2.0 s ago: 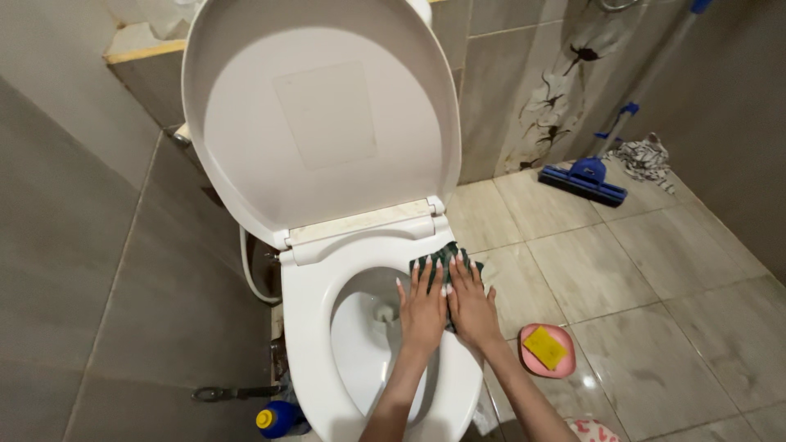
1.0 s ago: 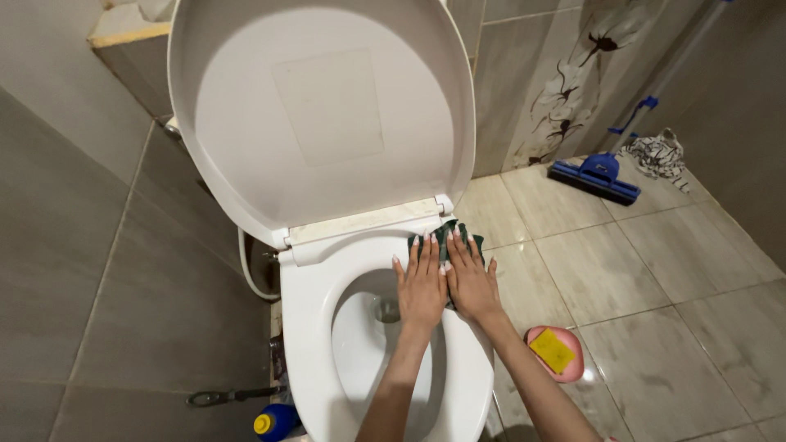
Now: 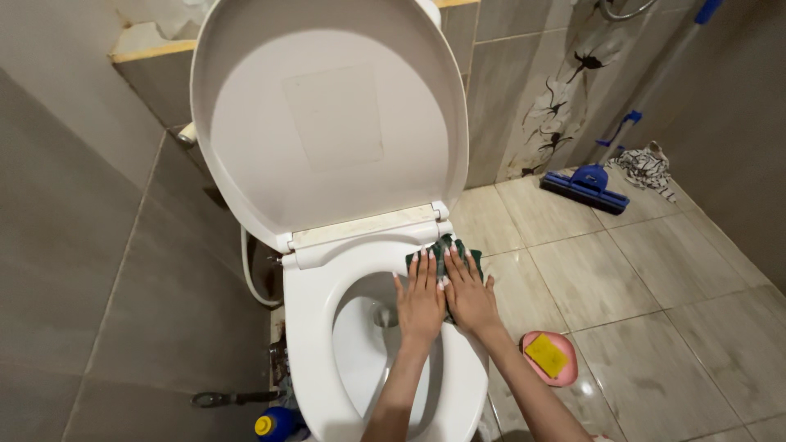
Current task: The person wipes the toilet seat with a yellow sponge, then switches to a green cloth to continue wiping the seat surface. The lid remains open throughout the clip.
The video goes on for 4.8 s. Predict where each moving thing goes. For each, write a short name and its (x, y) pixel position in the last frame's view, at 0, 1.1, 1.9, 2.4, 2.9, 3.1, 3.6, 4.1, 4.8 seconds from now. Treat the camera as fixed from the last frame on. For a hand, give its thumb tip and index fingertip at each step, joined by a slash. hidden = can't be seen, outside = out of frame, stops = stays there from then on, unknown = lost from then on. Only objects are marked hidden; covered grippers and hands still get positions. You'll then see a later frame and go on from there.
green plaid cloth: (443, 270) (444, 269) (442, 272) (454, 306) (442, 266) (444, 272) (461, 338) (461, 347) (472, 376)
left hand: (441, 285)/(431, 257) (444, 282)/(432, 255) (444, 285)/(433, 257) (450, 322)/(441, 292) (443, 279)/(432, 250) (445, 287)/(432, 259) (456, 357)/(445, 324) (460, 367)/(451, 331) (477, 376)/(464, 342)
right hand: (448, 285)/(449, 255) (450, 283)/(449, 253) (450, 286)/(449, 257) (458, 321)/(459, 290) (449, 280)/(449, 251) (450, 287)/(450, 258) (464, 356)/(465, 321) (467, 362)/(465, 327) (490, 389)/(479, 357)

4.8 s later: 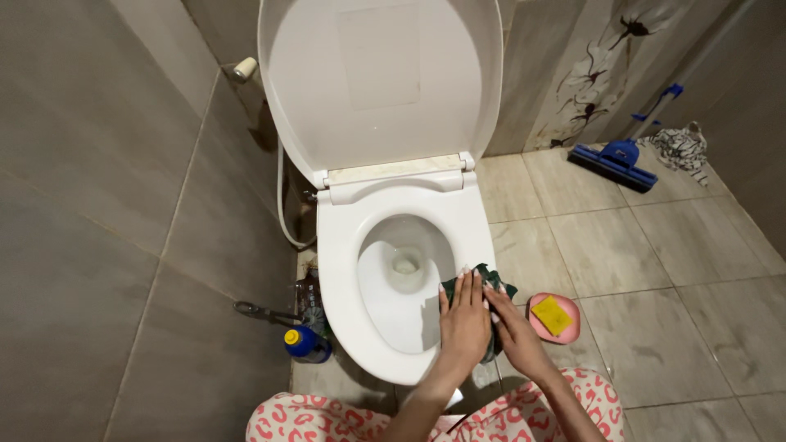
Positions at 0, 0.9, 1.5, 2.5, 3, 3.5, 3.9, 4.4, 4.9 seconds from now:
green plaid cloth: (479, 307) (441, 345) (373, 334) (347, 289) (345, 276) (343, 245) (342, 273) (343, 236) (345, 279)
left hand: (484, 307)/(476, 277) (451, 362)/(445, 324) (375, 334)/(378, 304) (358, 288)/(341, 260) (360, 279)/(339, 249) (353, 246)/(340, 226) (360, 286)/(342, 256) (357, 250)/(341, 221) (361, 295)/(345, 263)
right hand: (495, 319)/(488, 291) (452, 244)/(459, 214) (455, 249)/(461, 220) stops

